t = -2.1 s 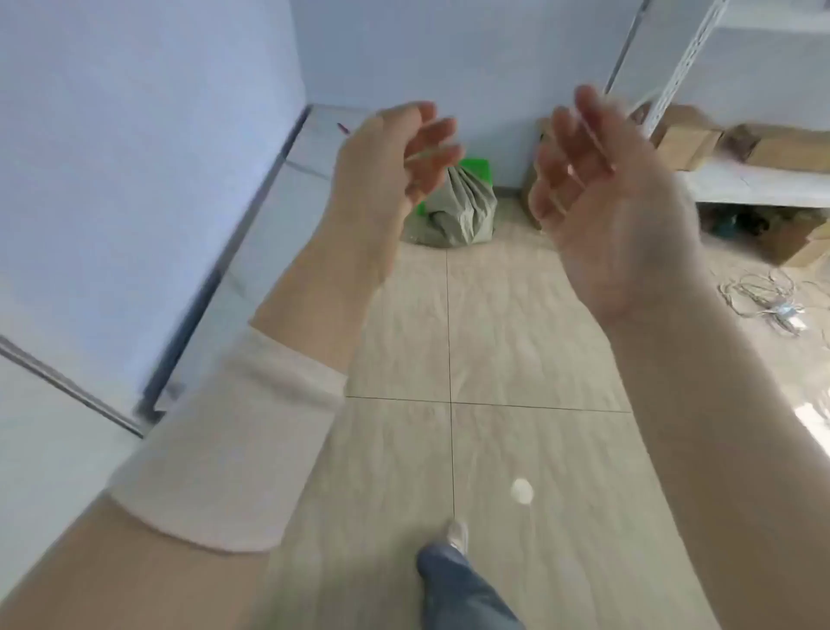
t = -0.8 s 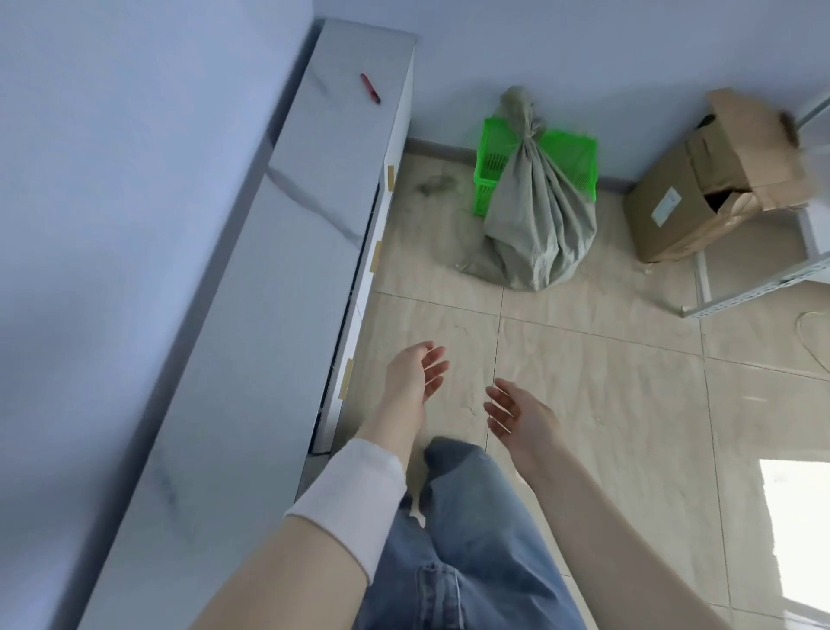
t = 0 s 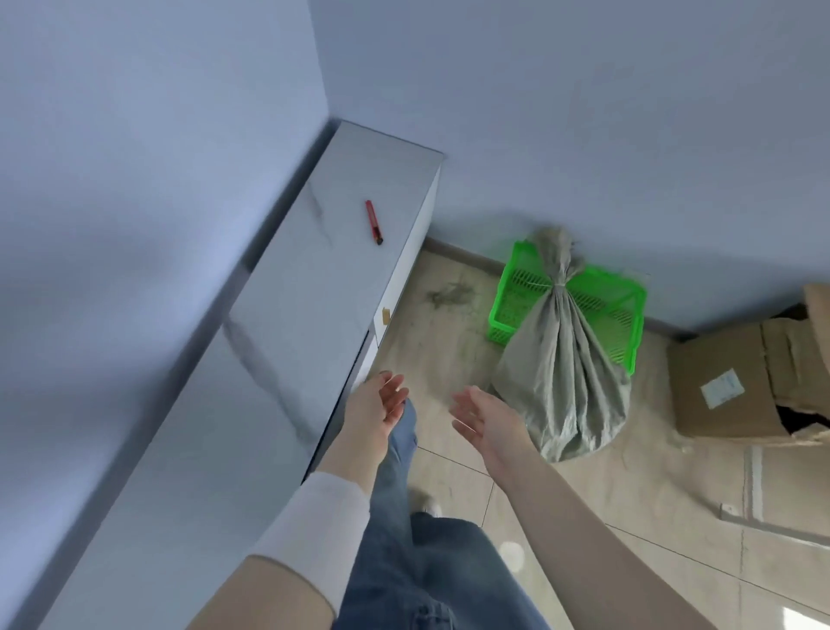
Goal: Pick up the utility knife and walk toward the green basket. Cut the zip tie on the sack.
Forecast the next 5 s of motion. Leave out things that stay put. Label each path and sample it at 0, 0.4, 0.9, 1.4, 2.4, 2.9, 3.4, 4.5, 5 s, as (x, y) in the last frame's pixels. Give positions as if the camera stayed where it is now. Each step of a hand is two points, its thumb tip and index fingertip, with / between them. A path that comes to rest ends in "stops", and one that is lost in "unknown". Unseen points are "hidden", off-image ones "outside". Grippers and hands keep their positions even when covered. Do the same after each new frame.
red utility knife: (373, 222) (373, 222) (373, 222) (379, 229) (576, 313) (660, 358) (601, 324) (644, 303) (619, 333)
grey-green woven sack: (563, 366) (563, 366) (563, 366) (563, 366) (563, 366) (563, 366) (563, 366) (587, 359) (573, 388)
left hand: (385, 383)/(398, 377) (359, 251)/(368, 248) (351, 225)/(357, 224) (367, 233)/(371, 233) (524, 261)/(535, 260) (606, 350)/(621, 349) (564, 306)/(566, 309) (639, 338)/(642, 339) (614, 351)/(611, 357)
right hand: (469, 389)/(461, 389) (414, 266)/(418, 271) (376, 226)/(386, 225) (378, 239)/(383, 237) (568, 329)/(566, 321) (655, 369)/(651, 366) (597, 331)/(594, 330) (629, 313)/(632, 316) (604, 341)/(609, 352)

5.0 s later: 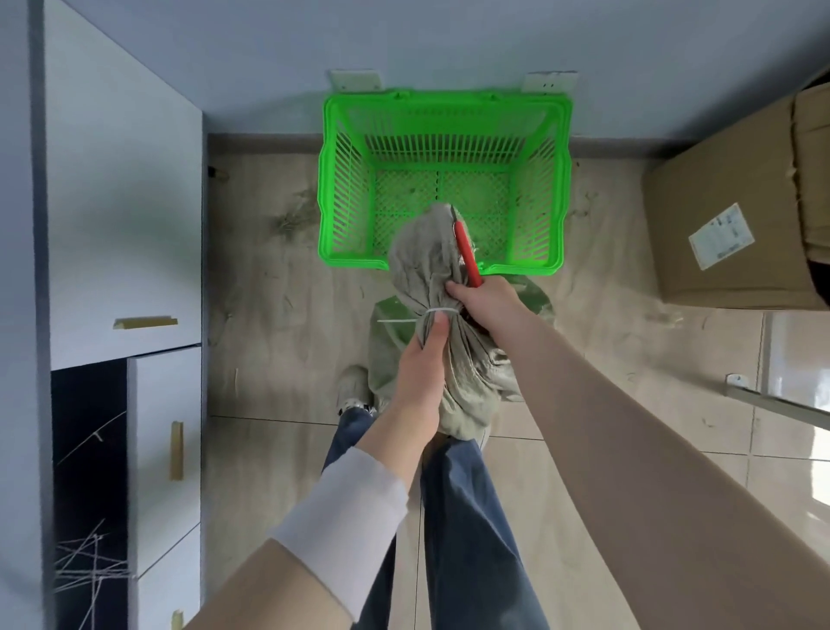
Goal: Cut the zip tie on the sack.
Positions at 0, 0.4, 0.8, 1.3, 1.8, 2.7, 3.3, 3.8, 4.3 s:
red utility knife: (468, 257) (477, 310) (457, 325) (451, 322) (452, 312) (447, 295) (435, 321) (454, 316) (428, 333)
grey-green woven sack: (454, 338) (442, 317) (434, 318) (435, 314) (438, 303) (441, 304) (435, 308) (422, 318) (428, 318)
left hand: (443, 315)/(455, 316) (429, 276)/(435, 287) (420, 297)/(439, 301) (424, 310)/(442, 308) (431, 293)/(451, 306) (426, 268)/(439, 274) (396, 272)/(408, 285) (363, 269)/(379, 274) (379, 267)/(396, 274)
right hand: (441, 283)/(455, 303) (491, 327)/(478, 336) (469, 336)/(463, 315) (463, 339)/(454, 317) (459, 339)/(455, 311) (455, 316)/(453, 292) (442, 336)/(436, 314) (454, 337)/(451, 312) (438, 348)/(432, 330)

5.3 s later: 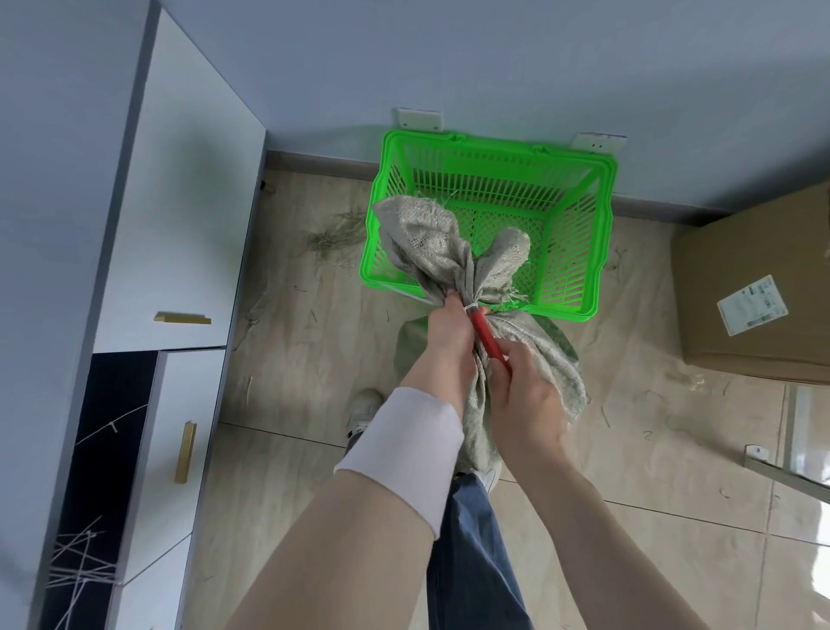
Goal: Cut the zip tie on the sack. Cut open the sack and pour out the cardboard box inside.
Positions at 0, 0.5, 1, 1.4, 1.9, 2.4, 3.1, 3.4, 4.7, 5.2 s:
red utility knife: (489, 340) (492, 339) (491, 333) (494, 323) (489, 311) (518, 274) (523, 320) hidden outside outside
grey-green woven sack: (477, 331) (487, 329) (491, 319) (494, 311) (487, 304) (469, 358) (464, 343) (497, 337) (587, 505) outside
left hand: (451, 292)/(477, 309) (462, 306)/(488, 322) (462, 295)/(477, 312) (463, 288)/(482, 305) (458, 284)/(478, 303) (424, 307)/(452, 319) (465, 335)/(465, 320) (478, 318)/(408, 240) (556, 540)/(490, 416) (456, 606)/outside
right hand: (493, 356)/(492, 342) (502, 350)/(502, 342) (502, 344)/(500, 335) (503, 335)/(499, 327) (499, 323)/(498, 316) (521, 284)/(518, 281) (470, 327)/(493, 329) (509, 334)/(545, 329) (730, 442)/(745, 475) outside

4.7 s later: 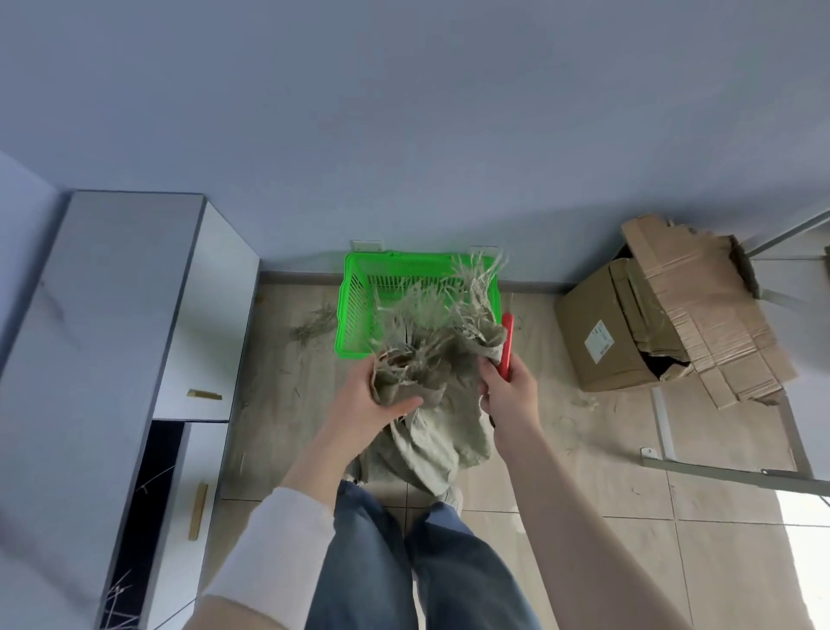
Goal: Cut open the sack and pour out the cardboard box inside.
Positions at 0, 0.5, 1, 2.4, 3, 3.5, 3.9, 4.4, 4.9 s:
red utility knife: (506, 348) (531, 300) (476, 374) (425, 421) (470, 393) (481, 415) (428, 367) (440, 348) (430, 333)
grey-green woven sack: (434, 390) (449, 397) (420, 442) (373, 520) (422, 439) (407, 436) (363, 447) (364, 443) (379, 433)
left hand: (422, 397)/(398, 364) (389, 416)/(380, 436) (449, 482)/(451, 498) (376, 419)/(371, 421) (414, 372)/(375, 371) (370, 370)/(376, 371) (339, 391)/(343, 395) (313, 354)/(320, 355) (382, 324)/(353, 308)
right hand: (480, 362)/(480, 369) (494, 308)/(500, 311) (441, 389)/(470, 386) (389, 424)/(398, 439) (452, 398)/(454, 408) (465, 419)/(464, 421) (386, 363)/(414, 378) (421, 355)/(414, 372) (416, 346)/(421, 366)

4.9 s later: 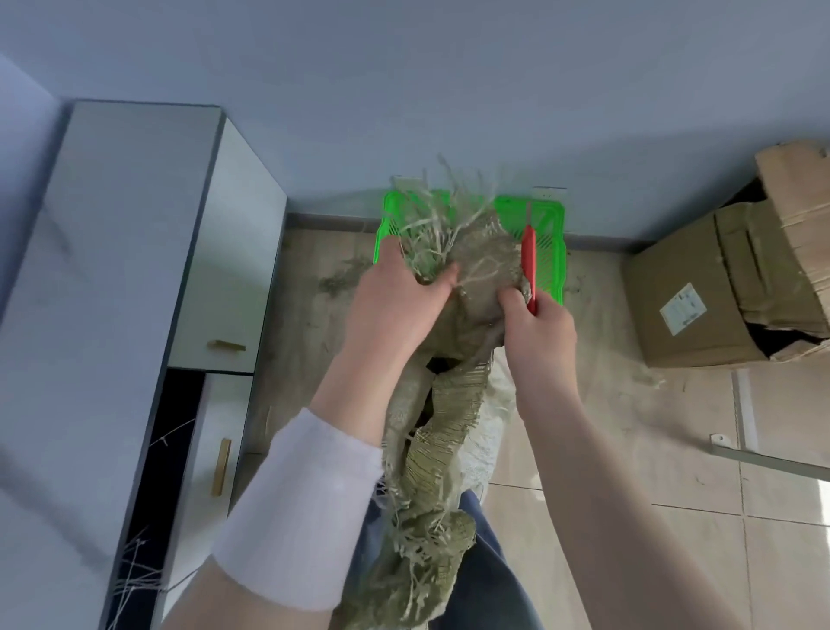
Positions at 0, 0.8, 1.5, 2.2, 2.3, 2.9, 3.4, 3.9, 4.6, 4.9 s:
red utility knife: (529, 273) (560, 277) (561, 286) (476, 346) (474, 341) (468, 341) (477, 341) (478, 336) stops
grey-green woven sack: (447, 409) (462, 396) (465, 392) (453, 395) (452, 395) (450, 395) (457, 383) stops
left hand: (457, 258)/(413, 236) (467, 289)/(449, 292) (439, 274)/(433, 275) (430, 282)/(429, 284) (430, 282)/(430, 288) (430, 279)/(431, 285) (434, 261)/(434, 275) (436, 262)/(436, 272) (430, 258)/(423, 275) (432, 264)/(430, 275)
right hand: (503, 292)/(514, 319) (509, 269)/(520, 307) (512, 282)/(533, 298) (482, 361)/(472, 348) (481, 357)/(471, 340) (473, 356)/(462, 336) (483, 359)/(470, 339) (482, 355)/(469, 333) (479, 358)/(466, 334) (478, 350)/(467, 329)

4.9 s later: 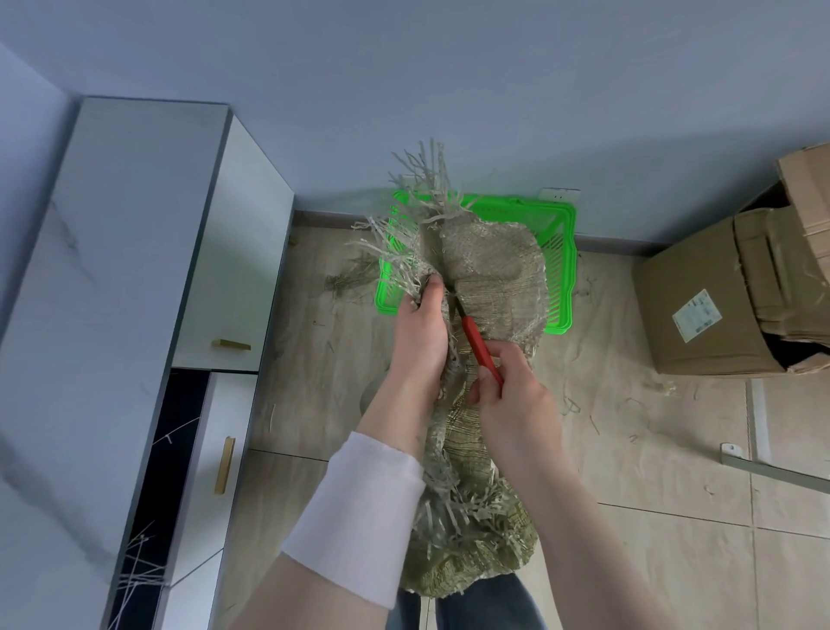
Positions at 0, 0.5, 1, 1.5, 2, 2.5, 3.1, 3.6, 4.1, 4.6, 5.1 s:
red utility knife: (479, 348) (479, 350) (474, 355) (474, 347) (493, 329) (578, 247) (548, 238) (529, 232) (547, 318) (537, 332) (487, 400)
grey-green woven sack: (462, 396) (460, 398) (460, 403) (458, 398) (473, 415) (467, 417) (481, 424) (469, 423) (465, 393) (472, 401) (463, 384)
left hand: (437, 275)/(436, 284) (436, 273)/(427, 288) (443, 267)/(435, 287) (438, 277)/(438, 283) (463, 295)/(476, 308) (419, 328)/(421, 331) (425, 320)/(435, 315) (451, 315)/(372, 326) (427, 329)/(433, 348) (441, 320)/(436, 312) (438, 312)/(440, 311)
right hand: (483, 365)/(472, 342) (482, 368)/(471, 345) (477, 373)/(468, 349) (479, 363)/(472, 340) (498, 346)/(490, 318) (580, 274)/(576, 241) (513, 312)/(516, 330) (508, 289)/(507, 303) (494, 307)/(519, 323) (492, 324)/(495, 333) (485, 425)/(466, 375)

